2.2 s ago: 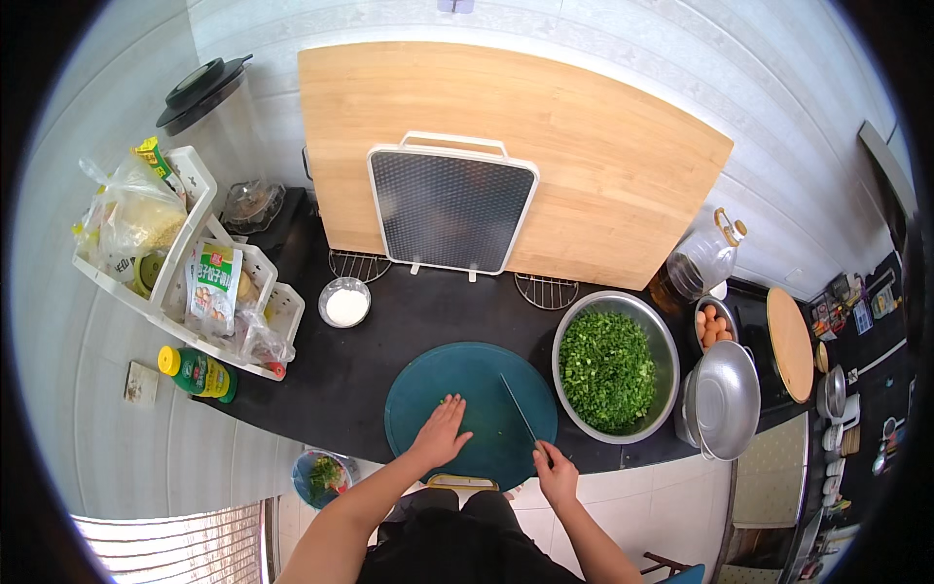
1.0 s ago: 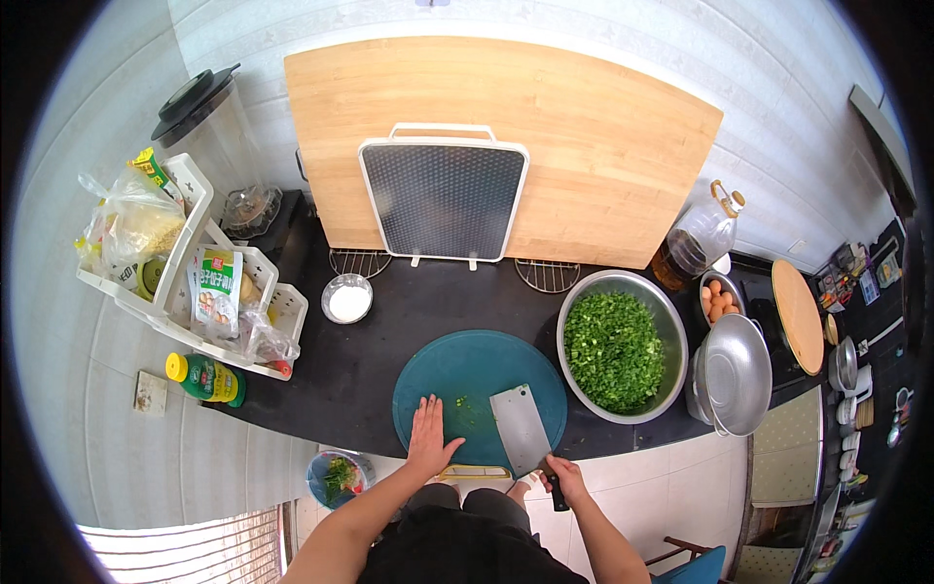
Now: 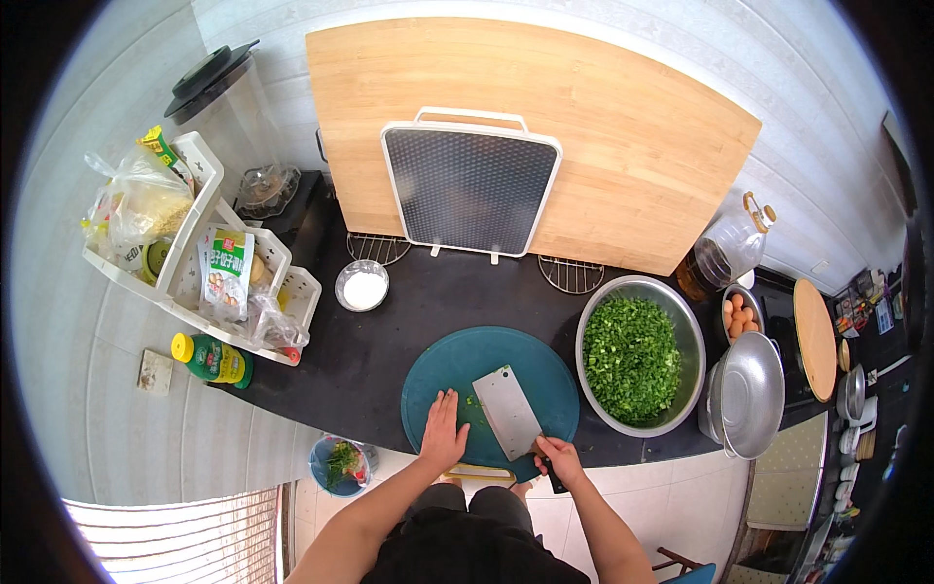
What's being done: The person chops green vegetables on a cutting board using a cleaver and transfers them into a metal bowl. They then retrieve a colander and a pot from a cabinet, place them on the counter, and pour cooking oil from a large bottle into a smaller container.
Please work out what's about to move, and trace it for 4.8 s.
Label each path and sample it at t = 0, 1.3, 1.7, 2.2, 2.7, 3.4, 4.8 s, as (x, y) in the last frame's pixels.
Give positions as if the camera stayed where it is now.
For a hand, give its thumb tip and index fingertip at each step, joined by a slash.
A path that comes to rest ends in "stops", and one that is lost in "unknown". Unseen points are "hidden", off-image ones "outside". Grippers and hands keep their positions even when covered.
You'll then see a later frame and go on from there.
steel cleaver with black handle: (509, 415) (516, 433) (511, 440) (504, 440) (520, 437) (545, 430) (513, 440)
bits of chopped greens: (471, 400) (494, 411) (485, 424) (476, 424) (489, 414) (521, 413) (485, 424)
left hand: (467, 426)/(454, 394) (469, 439)/(439, 401) (466, 425)/(439, 393) (489, 454)/(457, 421) (518, 459)/(492, 417) (460, 434)/(447, 411) (479, 447)/(447, 425)
right hand: (539, 439)/(532, 449) (548, 455)/(546, 466) (547, 460)/(544, 469) (540, 459)/(537, 469) (555, 458)/(549, 469) (580, 452)/(573, 462) (550, 458)/(547, 470)

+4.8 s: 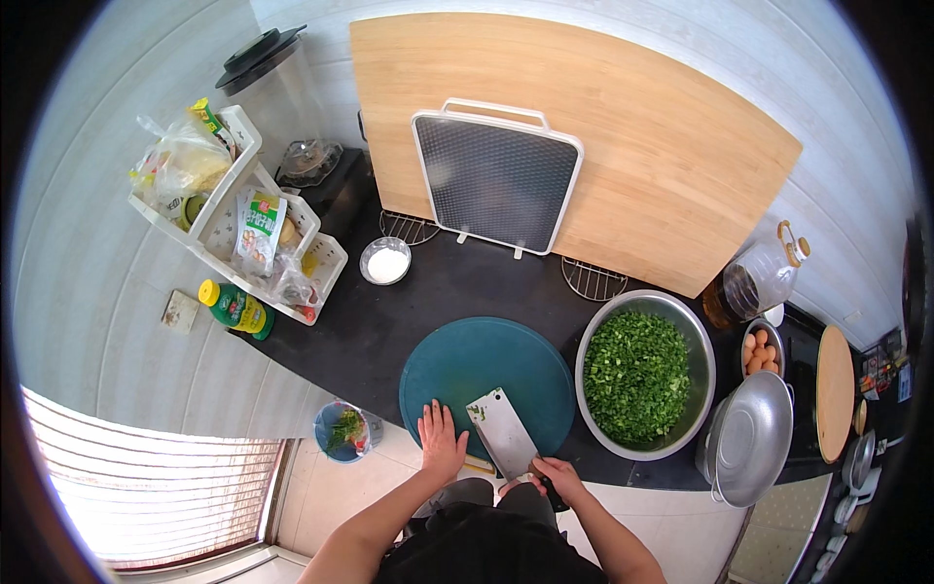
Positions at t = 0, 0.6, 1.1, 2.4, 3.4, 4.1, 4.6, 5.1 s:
steel cleaver with black handle: (504, 435) (491, 434) (542, 429) (690, 420) hidden (709, 385) (676, 415) (654, 433)
right hand: (535, 460)/(531, 472) (521, 458)/(518, 468) (572, 463)/(562, 471) (692, 463)/(681, 465) unknown

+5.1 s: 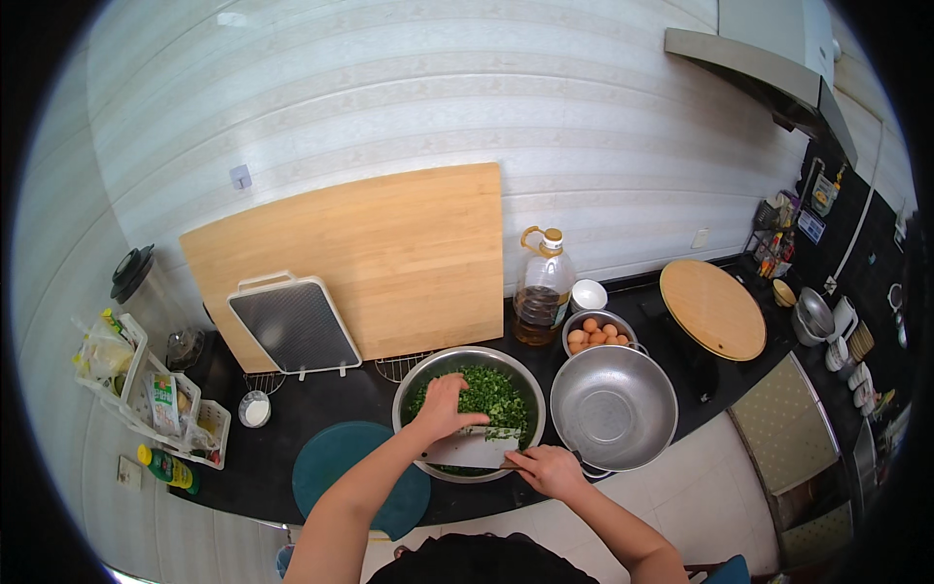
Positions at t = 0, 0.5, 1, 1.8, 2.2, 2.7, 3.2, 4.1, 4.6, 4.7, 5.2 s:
steel cleaver with black handle: (474, 451) (473, 455) (476, 463) (487, 461) (492, 458) (502, 452) (511, 428) (490, 423) (368, 470) (345, 486) (344, 492)
left hand: (485, 420)/(466, 388) (492, 427)/(476, 387) (505, 427)/(489, 382) (464, 415)/(450, 407) (460, 415)/(447, 406) (435, 399)/(437, 404) (415, 374)/(450, 395) (395, 388)/(407, 395) (312, 444)/(316, 439) (307, 457)/(310, 453) (320, 503)/(323, 501)
right hand: (522, 470)/(510, 455) (515, 472)/(501, 460) (517, 475)/(503, 464) (539, 478)/(525, 462) (544, 478)/(531, 463) (554, 476)/(544, 460) (558, 450)/(547, 438) (559, 452)/(551, 437) (465, 490)/(450, 477) (440, 501)/(423, 491) (409, 513)/(392, 501)

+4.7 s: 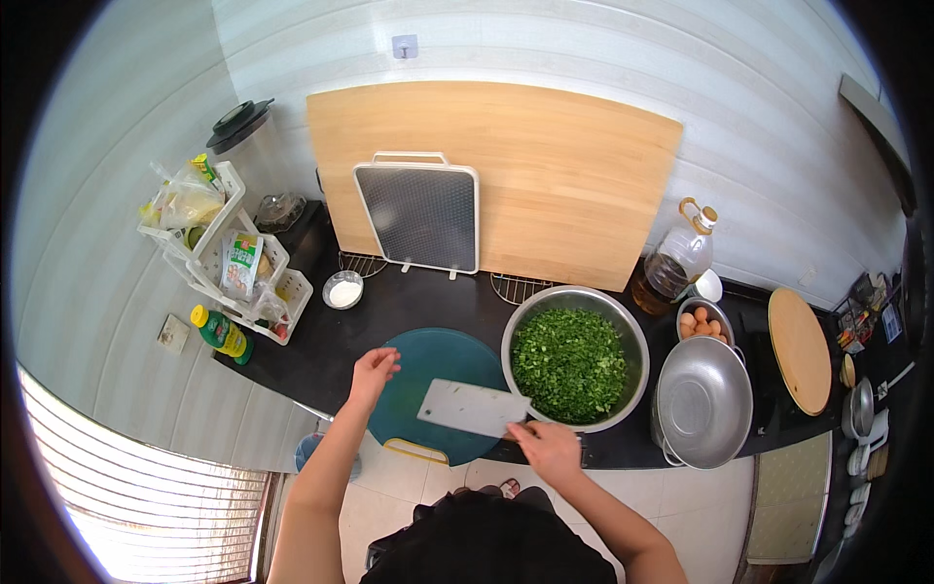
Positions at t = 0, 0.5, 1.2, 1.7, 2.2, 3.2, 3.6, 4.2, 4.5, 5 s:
steel cleaver with black handle: (476, 409) (434, 406) (453, 407) (453, 407) (453, 407) (453, 407) (453, 407) hidden hidden hidden
steel colander with two handles: (703, 401) (703, 401) (703, 401) (703, 401) (703, 401) (704, 397) (715, 422) (729, 527) (743, 529) (783, 576)
white plastic strainer basket: hidden hidden hidden hidden hidden hidden hidden (669, 406) (670, 409) (752, 482)
left hand: (393, 356)/(396, 352) (386, 407)/(389, 404) (506, 381)/(489, 370) (506, 382)/(498, 383) (500, 375)/(478, 356) (655, 343)/(653, 332) (602, 358)/(600, 354) (650, 430)/(635, 431) (642, 430)/(638, 429) (730, 489)/(721, 484)
right hand: (524, 441)/(515, 426) (473, 441)/(461, 423) (604, 422)/(619, 419) (600, 423)/(605, 423) (629, 446)/(617, 449) (671, 474)/(653, 475) (686, 496)/(671, 495) (678, 574)/(666, 571) (693, 577)/(683, 571) outside

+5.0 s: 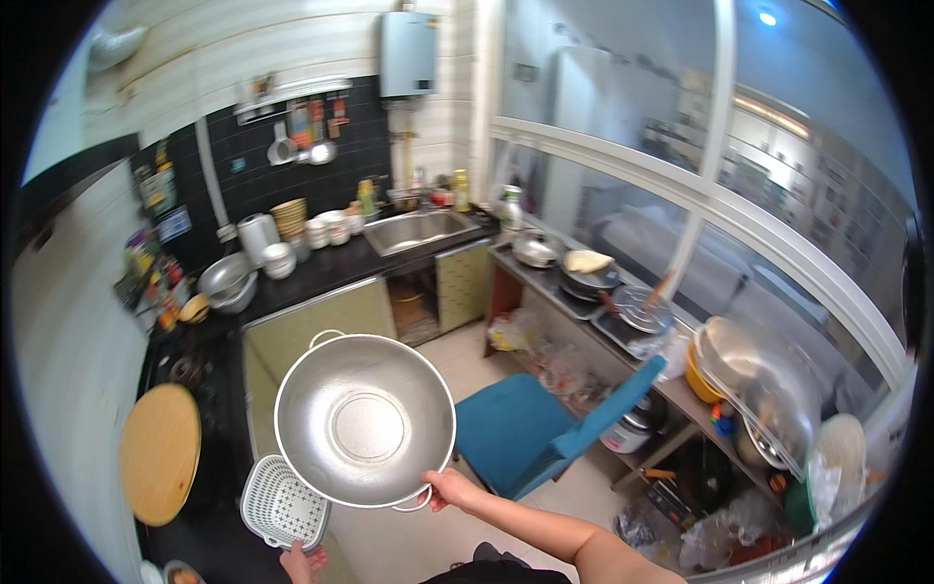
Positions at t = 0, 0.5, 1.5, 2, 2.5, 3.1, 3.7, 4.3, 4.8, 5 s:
steel colander with two handles: (365, 420) (432, 349) (282, 256) (225, 257) (221, 276) (228, 287) (257, 238) (271, 242) (317, 238) (349, 221)
steel basin with two handles: (225, 276) (225, 276) (225, 276) (225, 276) (225, 276) (228, 287) (255, 238) (268, 242) (311, 239) (341, 223)
white plastic strainer basket: (285, 502) (354, 399) (253, 323) (208, 323) (197, 324) (191, 318) (224, 295) (232, 302) (230, 293) (229, 293)
left hand: (300, 538)/(302, 540) (350, 423)/(356, 431) (246, 345)/(249, 351) (208, 345)/(212, 350) (192, 348)/(194, 352) (192, 342)/(193, 345) (226, 306)/(223, 316) (235, 314)/(233, 329) (231, 314)/(231, 318) (278, 315)/(275, 318)
right hand: (421, 474)/(416, 494) (466, 406)/(459, 421) (310, 274)/(309, 284) (235, 278)/(229, 285) (220, 299)/(221, 305) (253, 284)/(254, 292) (281, 238)/(281, 246) (295, 246)/(294, 255) (337, 252)/(335, 259) (361, 245)/(357, 250)

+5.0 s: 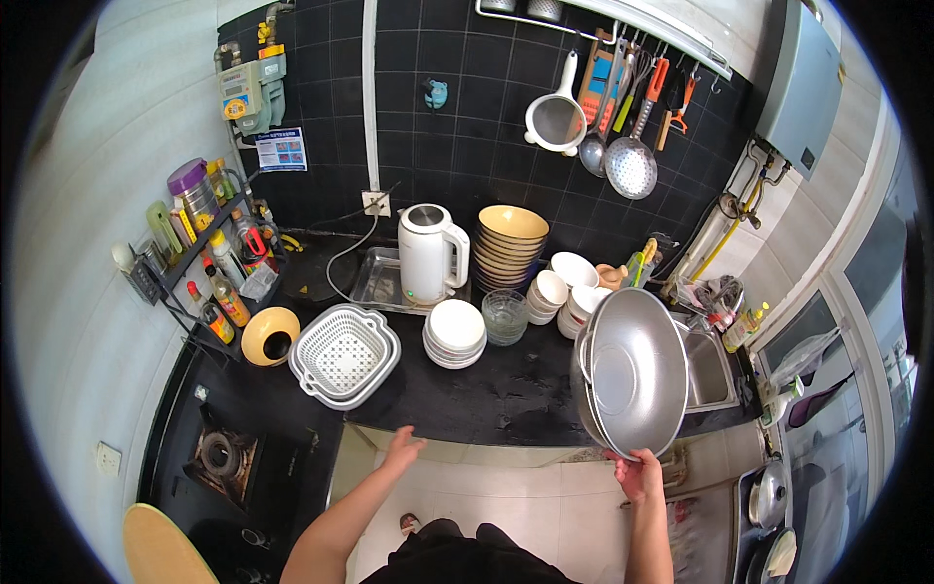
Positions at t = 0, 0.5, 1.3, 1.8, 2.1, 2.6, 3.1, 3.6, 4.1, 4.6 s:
steel colander with two handles: (636, 374) (678, 418) (660, 491) (685, 504) (669, 513) (556, 528) (507, 501) (513, 458) (515, 453) (517, 450)
steel basin with two handles: (625, 378) (672, 421) (654, 495) (679, 508) (666, 516) (555, 533) (503, 506) (507, 466) (510, 460) (513, 457)
olive green cabinet door: hidden (512, 453) (548, 496) (576, 500) (578, 493) stops
left hand: (421, 438)/(412, 429) (471, 445)/(475, 440) (523, 534)/(529, 546) (588, 542)/(591, 555) (600, 538)/(601, 547) (474, 551)/(477, 551) (425, 526)/(417, 515) (442, 498)/(436, 482) (457, 447)/(459, 431) (463, 444)/(457, 437)
right hand: (636, 451)/(621, 448) (681, 483)/(674, 485) (667, 549)/(658, 552) (685, 562)/(674, 564) (676, 567)/(665, 569) (593, 571)/(584, 573) (525, 542)/(517, 543) (522, 499)/(511, 497) (529, 492)/(523, 492) (534, 489)/(529, 490)

